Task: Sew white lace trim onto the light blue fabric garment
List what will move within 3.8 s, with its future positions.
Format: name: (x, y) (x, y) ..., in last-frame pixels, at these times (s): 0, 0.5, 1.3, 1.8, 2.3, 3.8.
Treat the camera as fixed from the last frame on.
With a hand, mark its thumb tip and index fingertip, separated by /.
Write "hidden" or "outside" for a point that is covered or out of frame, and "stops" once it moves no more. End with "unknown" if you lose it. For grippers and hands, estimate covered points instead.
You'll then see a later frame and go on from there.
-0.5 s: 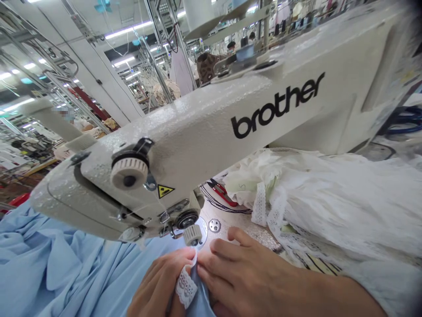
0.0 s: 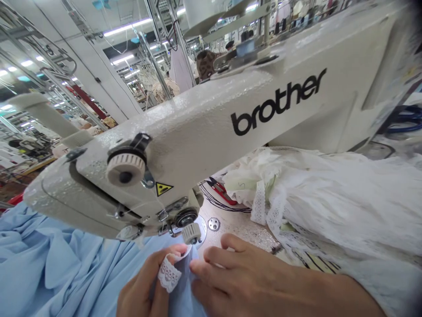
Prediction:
light blue fabric garment: (96, 277) (90, 278) (100, 276) (100, 276) (103, 276) (104, 275)
white lace trim strip: (177, 275) (169, 271) (176, 269) (176, 269) (179, 270) (183, 274)
right hand: (208, 296)/(205, 291) (203, 287)/(212, 292) (202, 285)/(200, 280) (200, 296)/(198, 274) (199, 305)/(198, 273) (202, 285)/(198, 273)

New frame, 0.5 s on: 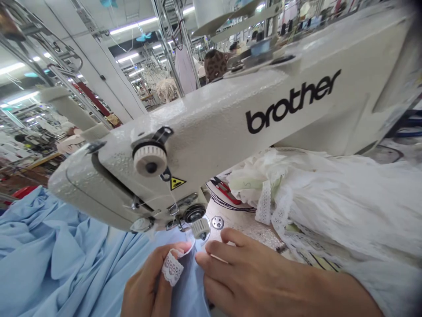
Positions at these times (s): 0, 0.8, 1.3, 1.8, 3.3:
light blue fabric garment: (99, 269) (108, 267) (108, 268) (111, 267) (112, 266)
white lace trim strip: (173, 266) (181, 264) (181, 264) (183, 265) (188, 269)
left hand: (174, 259)/(184, 249) (179, 264)/(190, 244) (180, 259)/(190, 246) (182, 261)/(194, 247) (185, 264)/(197, 251)
right hand: (208, 282)/(216, 288) (206, 280)/(204, 276) (205, 292)/(201, 270) (204, 299)/(202, 269) (207, 281)/(202, 269)

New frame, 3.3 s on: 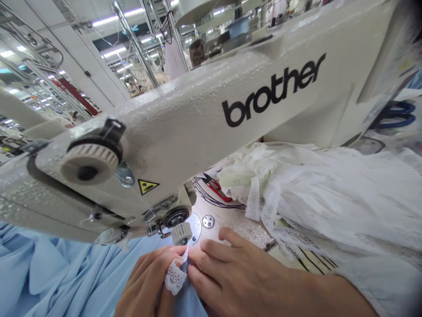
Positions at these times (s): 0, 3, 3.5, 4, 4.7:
light blue fabric garment: (89, 280) (87, 281) (87, 278) (84, 281) (79, 282)
white lace trim strip: (176, 274) (189, 259) (186, 263) (186, 259) (183, 254)
left hand: (173, 269)/(186, 254) (182, 269)/(191, 256) unknown
right hand: (195, 285)/(192, 272) (195, 286)/(196, 275) (197, 288)/(198, 284) (198, 285)/(195, 274) (203, 277)/(195, 264)

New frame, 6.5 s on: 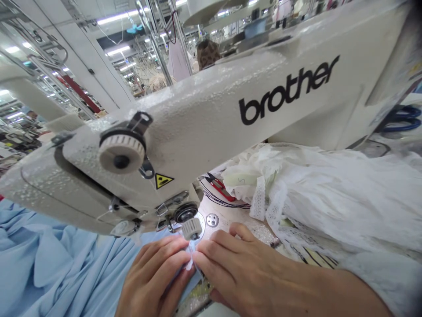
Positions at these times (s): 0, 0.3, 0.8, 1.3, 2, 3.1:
light blue fabric garment: (86, 271) (85, 272) (85, 271) (103, 263) (89, 271) (81, 275)
white lace trim strip: (191, 258) (191, 256) (186, 249) stops
left hand: (182, 263)/(191, 258) (183, 264)/(192, 258) (178, 262)/(184, 252) (177, 263)/(183, 256) (178, 261)/(184, 243) (177, 259)/(186, 255)
right hand: (217, 272)/(198, 260) (215, 278)/(198, 269) (214, 280)/(199, 274) (193, 303)/(194, 264) (192, 312)/(196, 263) (197, 309)/(191, 260)

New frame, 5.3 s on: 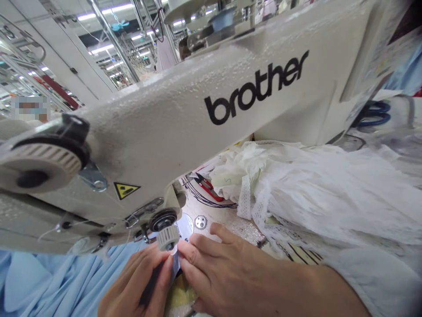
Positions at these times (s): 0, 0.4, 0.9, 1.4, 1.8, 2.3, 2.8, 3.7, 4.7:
light blue fabric garment: (69, 282) (67, 286) (54, 292) (50, 295) (51, 292) (49, 292) (52, 290) stops
left hand: (169, 267)/(172, 254) (170, 263)/(177, 254) (170, 263)/(177, 252) (166, 265)/(176, 258) (167, 264)/(180, 258) (167, 264)/(176, 255) (166, 265)/(177, 254) (166, 261)/(176, 249) (167, 261)/(174, 247)
right hand: (188, 295)/(182, 262) (187, 305)/(187, 268) (185, 303)/(179, 261) (190, 301)/(188, 266) (192, 295)/(186, 259) (189, 298)/(184, 258) (191, 296)/(187, 256) (190, 298)/(186, 259) (189, 304)/(188, 264)

